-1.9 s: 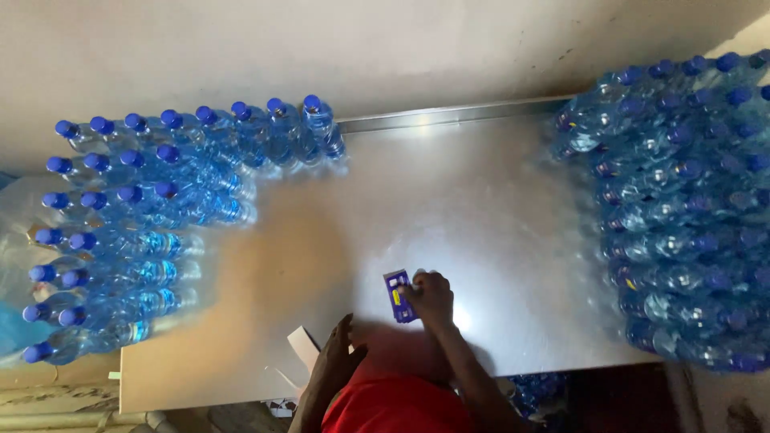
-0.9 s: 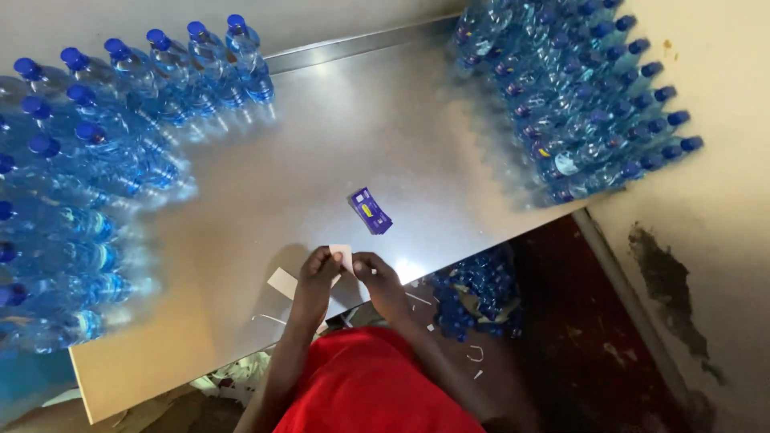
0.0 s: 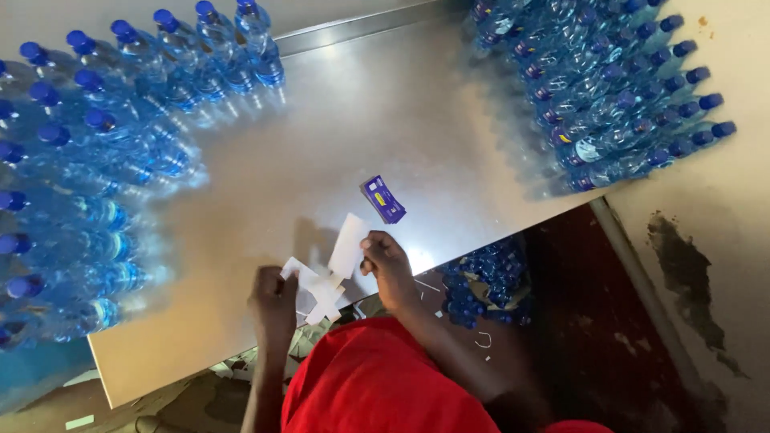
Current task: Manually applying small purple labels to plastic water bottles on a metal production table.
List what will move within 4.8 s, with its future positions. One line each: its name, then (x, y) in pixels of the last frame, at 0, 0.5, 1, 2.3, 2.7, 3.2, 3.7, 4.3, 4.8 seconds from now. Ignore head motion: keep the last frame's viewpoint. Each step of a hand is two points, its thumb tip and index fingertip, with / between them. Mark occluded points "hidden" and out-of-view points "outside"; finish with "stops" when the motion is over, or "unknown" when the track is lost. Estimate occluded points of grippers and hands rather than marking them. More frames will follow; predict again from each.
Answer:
clear blue-capped water bottle: (82, 283) (82, 283) (82, 283) (105, 278) (244, 242) (254, 240) (248, 233) (250, 234) (246, 240)
small purple label: (349, 245) (345, 278) (298, 291) (303, 266) (292, 275) (285, 264) (278, 255) (277, 257) (272, 262)
left hand: (294, 272)/(284, 279) (344, 278)/(340, 270) (301, 292)/(300, 287) (114, 258)/(83, 297) (276, 237)/(253, 247) (272, 256)/(275, 262) (265, 244)/(273, 261) (259, 241)/(266, 266) (253, 255)/(261, 264)
right hand: (362, 246)/(363, 244) (336, 286)/(336, 273) (301, 297)/(301, 283) (320, 256)/(318, 257) (300, 256)/(299, 253) (292, 247)/(292, 246) (286, 242)/(291, 231) (285, 245)/(291, 238) (274, 235)/(281, 245)

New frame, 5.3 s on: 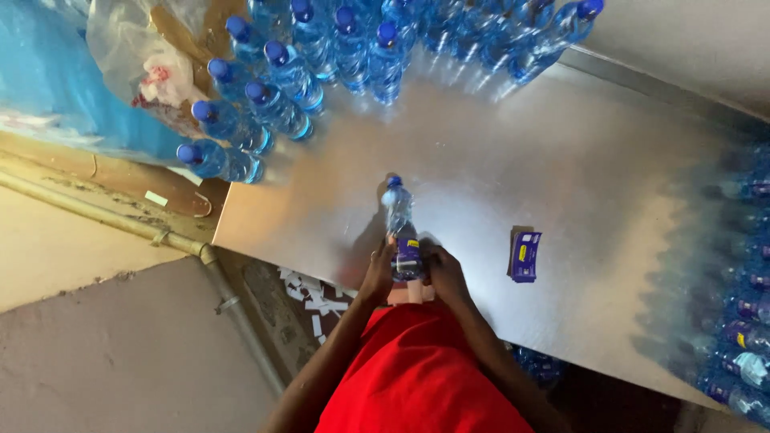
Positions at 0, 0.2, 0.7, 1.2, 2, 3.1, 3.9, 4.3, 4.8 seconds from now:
clear blue-capped water bottle: (401, 226) (433, 235) (625, 261) outside hidden hidden hidden hidden hidden
small purple label: (409, 256) (427, 265) (588, 252) (746, 230) hidden hidden hidden hidden hidden
small purple label: hidden hidden hidden hidden (533, 256) (473, 291) (447, 297) (426, 317) (421, 295)
white label backing paper: hidden hidden hidden hidden hidden (473, 291) (416, 287) (422, 317) (357, 271)
left hand: (407, 239)/(416, 233) (421, 261)/(421, 242) (493, 266)/(491, 241) (417, 306)/(411, 297) (401, 312)/(395, 295) (477, 284)/(477, 279) (410, 277)/(403, 283) (418, 321)/(417, 289) (322, 262)/(331, 261)
right hand: (427, 251)/(421, 252) (453, 230)/(443, 228) (611, 259)/(622, 262) outside (532, 249)/(537, 246) (487, 299)/(479, 293) (460, 309)/(459, 320) (440, 320)/(440, 319) (444, 285)/(442, 283)

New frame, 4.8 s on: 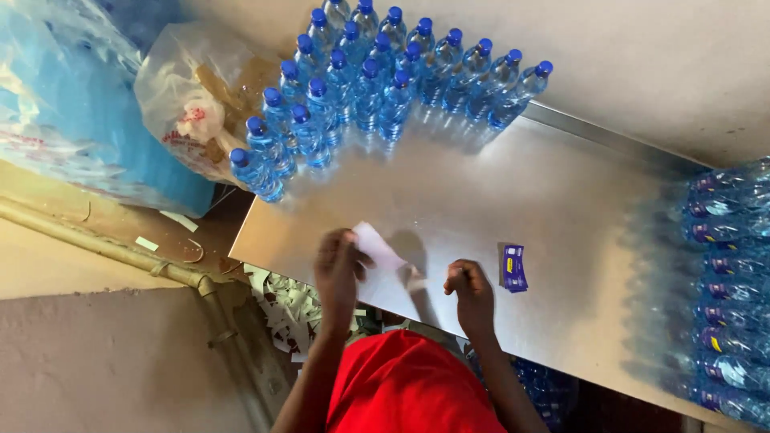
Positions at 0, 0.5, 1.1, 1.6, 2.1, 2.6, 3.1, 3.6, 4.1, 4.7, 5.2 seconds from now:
clear blue-capped water bottle: (257, 176) (257, 176) (343, 227) (396, 252) (400, 250) (401, 249) (398, 254) (397, 257) (399, 256) (617, 277) (730, 268)
small purple label: (431, 281) (410, 236) (415, 276) (406, 278) (409, 279) (410, 276) (405, 282) (406, 283) (406, 280) (578, 269) (690, 265)
left hand: (348, 239)/(355, 240) (388, 269)/(365, 238) (365, 227)/(349, 230) (398, 272)/(387, 272) (398, 275)/(395, 284) (400, 274)/(399, 279) (392, 275)/(390, 284) (391, 276)/(387, 285) (395, 263)/(391, 262) (448, 296)/(449, 280) (419, 321)/(407, 322)
right hand: (451, 268)/(448, 270) (422, 252)/(431, 248) (433, 272)/(435, 266) (418, 272)/(419, 276) (419, 264)/(422, 277) (420, 260)/(424, 272) (416, 267)/(418, 268) (418, 262)/(412, 265) (427, 270)/(425, 273) (615, 275)/(623, 273) (715, 258)/(729, 278)

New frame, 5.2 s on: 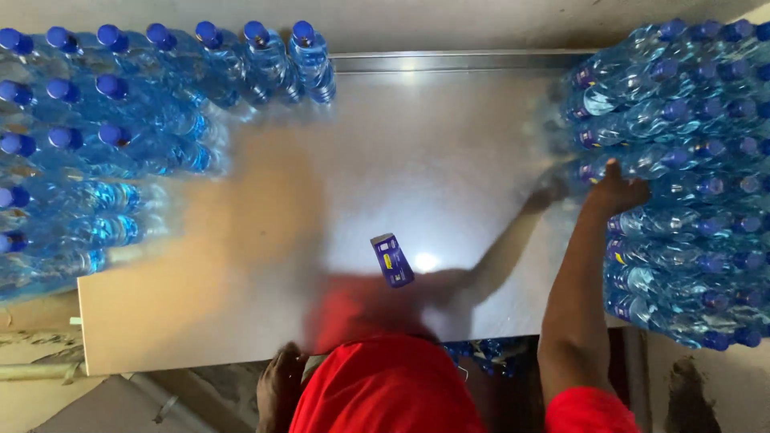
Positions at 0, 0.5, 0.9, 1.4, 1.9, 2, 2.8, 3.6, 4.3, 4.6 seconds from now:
small purple label: (392, 261) (392, 261) (397, 260) (403, 277) (306, 340) (291, 348) (266, 353) (254, 358) (280, 303) (310, 322)
white label backing paper: hidden hidden hidden hidden (296, 352) (280, 361) (235, 367) (232, 374) hidden hidden
left hand: (308, 360)/(299, 363) (289, 382)/(291, 392) (288, 372)/(288, 369) (292, 323)/(301, 313) (290, 339)/(290, 326) (272, 349)/(270, 337) (228, 359)/(236, 356) (221, 374)/(226, 370) (142, 312)/(85, 310) (58, 265)/(52, 257)
right hand: (615, 158)/(632, 176) (416, 237)/(419, 239) (392, 251)/(402, 255) (401, 273)/(400, 263) (311, 351)/(311, 349) (292, 360)/(297, 363) (258, 371)/(262, 382) (247, 372)/(251, 357) (284, 322)/(294, 313) (314, 327)/(320, 313)

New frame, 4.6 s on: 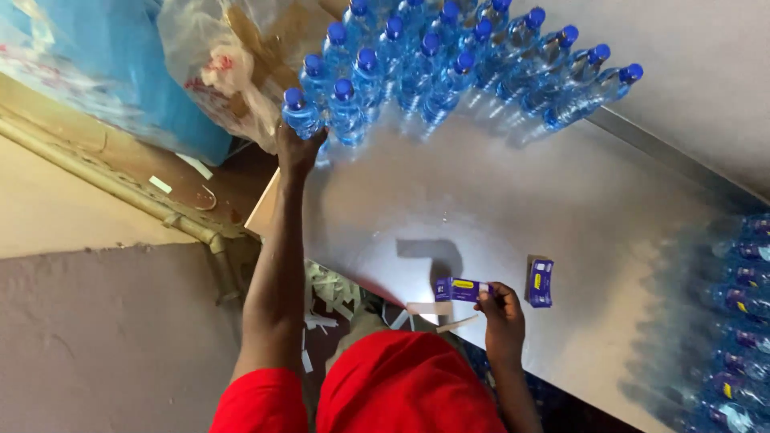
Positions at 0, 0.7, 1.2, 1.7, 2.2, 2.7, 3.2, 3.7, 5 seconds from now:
clear blue-capped water bottle: (306, 124) (434, 248) (438, 246) (436, 246) (435, 245) (425, 246) (427, 262) (530, 297) hidden
small purple label: (463, 290) (437, 279) (438, 277) (439, 277) (437, 276) (426, 277) (434, 292) (505, 321) hidden
left hand: (327, 129)/(316, 121) (428, 268)/(416, 262) (431, 267)/(423, 278) (428, 270)/(422, 279) (426, 271)/(420, 279) (416, 264)/(414, 273) (432, 271)/(427, 259) (515, 317)/(516, 281) (427, 324)/(429, 316)
right hand: (483, 294)/(486, 287) (452, 277)/(451, 276) (453, 265)/(451, 276) (455, 265)/(453, 274) (453, 263)/(451, 270) (445, 255)/(435, 258) (443, 280)/(427, 280) (520, 291)/(516, 287) (541, 283)/(545, 290)

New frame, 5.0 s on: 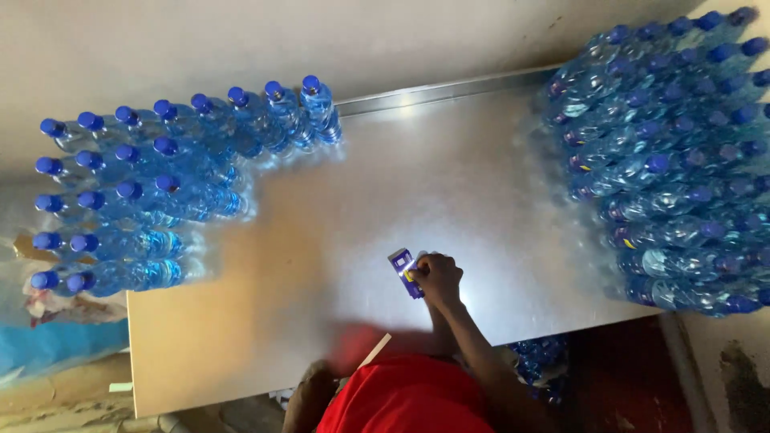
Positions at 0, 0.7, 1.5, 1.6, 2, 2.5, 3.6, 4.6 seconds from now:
clear blue-capped water bottle: (126, 277) (126, 277) (126, 277) (126, 277) (126, 277) (126, 277) (243, 287) (297, 306)
small purple label: (409, 274) (401, 313) (342, 345) (348, 335) (328, 358) (324, 346) (323, 326) (301, 335)
white label backing paper: hidden hidden (326, 336) (315, 338) (324, 353) (265, 354) hidden hidden
left hand: (331, 380)/(338, 366) (381, 295)/(392, 287) (332, 333)/(322, 341) (311, 333)/(305, 342) (322, 360)/(326, 361) (245, 347)/(244, 351) (249, 293)/(232, 287) (295, 323)/(298, 335)
right hand: (409, 269)/(418, 270) (406, 305)/(399, 292) (352, 349)/(352, 356) (362, 342)/(364, 345) (342, 364)/(342, 363) (338, 348)/(337, 345) (340, 319)/(342, 314) (314, 323)/(324, 309)

